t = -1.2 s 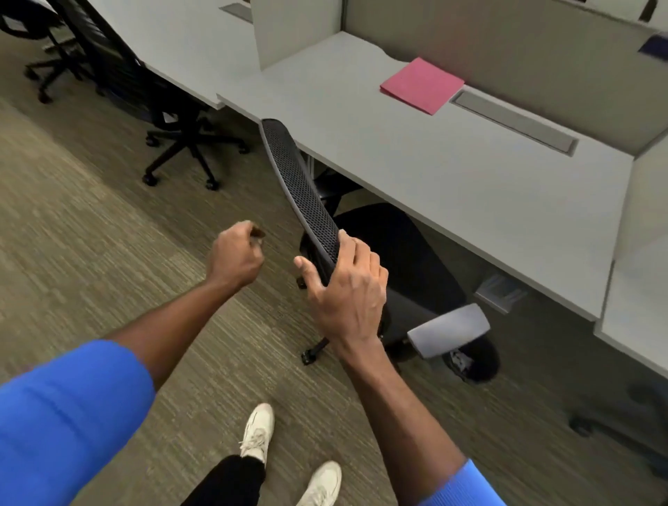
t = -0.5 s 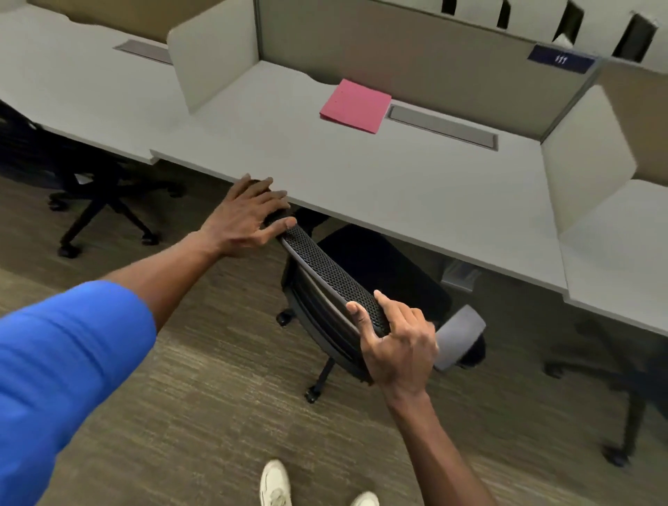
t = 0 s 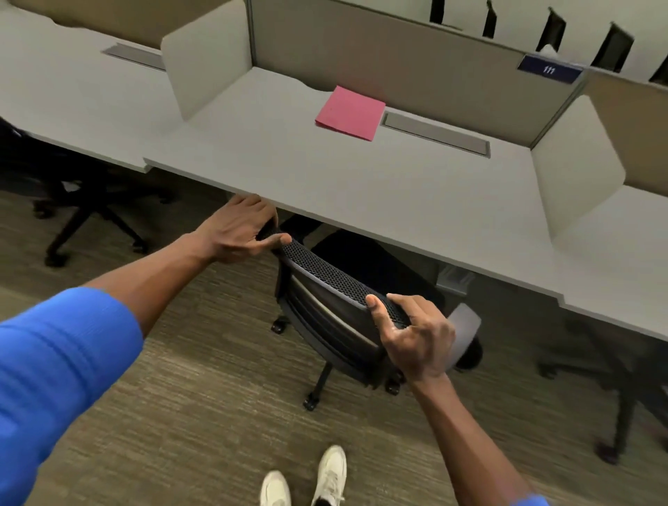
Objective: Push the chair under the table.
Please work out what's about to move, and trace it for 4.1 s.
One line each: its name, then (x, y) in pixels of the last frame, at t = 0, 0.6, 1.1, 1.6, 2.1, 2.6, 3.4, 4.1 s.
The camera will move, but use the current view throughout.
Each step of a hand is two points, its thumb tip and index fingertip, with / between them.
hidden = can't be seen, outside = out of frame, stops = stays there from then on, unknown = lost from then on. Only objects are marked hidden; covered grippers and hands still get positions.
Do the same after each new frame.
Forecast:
black mesh-back office chair: (336, 295) (337, 288) (333, 278) (334, 260) (335, 239) (335, 227) (345, 223) (341, 220)
left hand: (288, 236)/(270, 230) (282, 250)/(269, 230) (291, 232)/(273, 217) (297, 214)/(276, 202) (304, 196)/(282, 188) (306, 185)/(286, 179) (308, 175)/(286, 175) (308, 170)/(287, 178)
right hand: (375, 298)/(390, 297) (398, 278)/(408, 283) (404, 254)/(410, 261) (404, 230)/(410, 238) (404, 209)/(408, 217) (405, 196)/(406, 206) (406, 198)/(407, 211) (402, 201)/(407, 209)

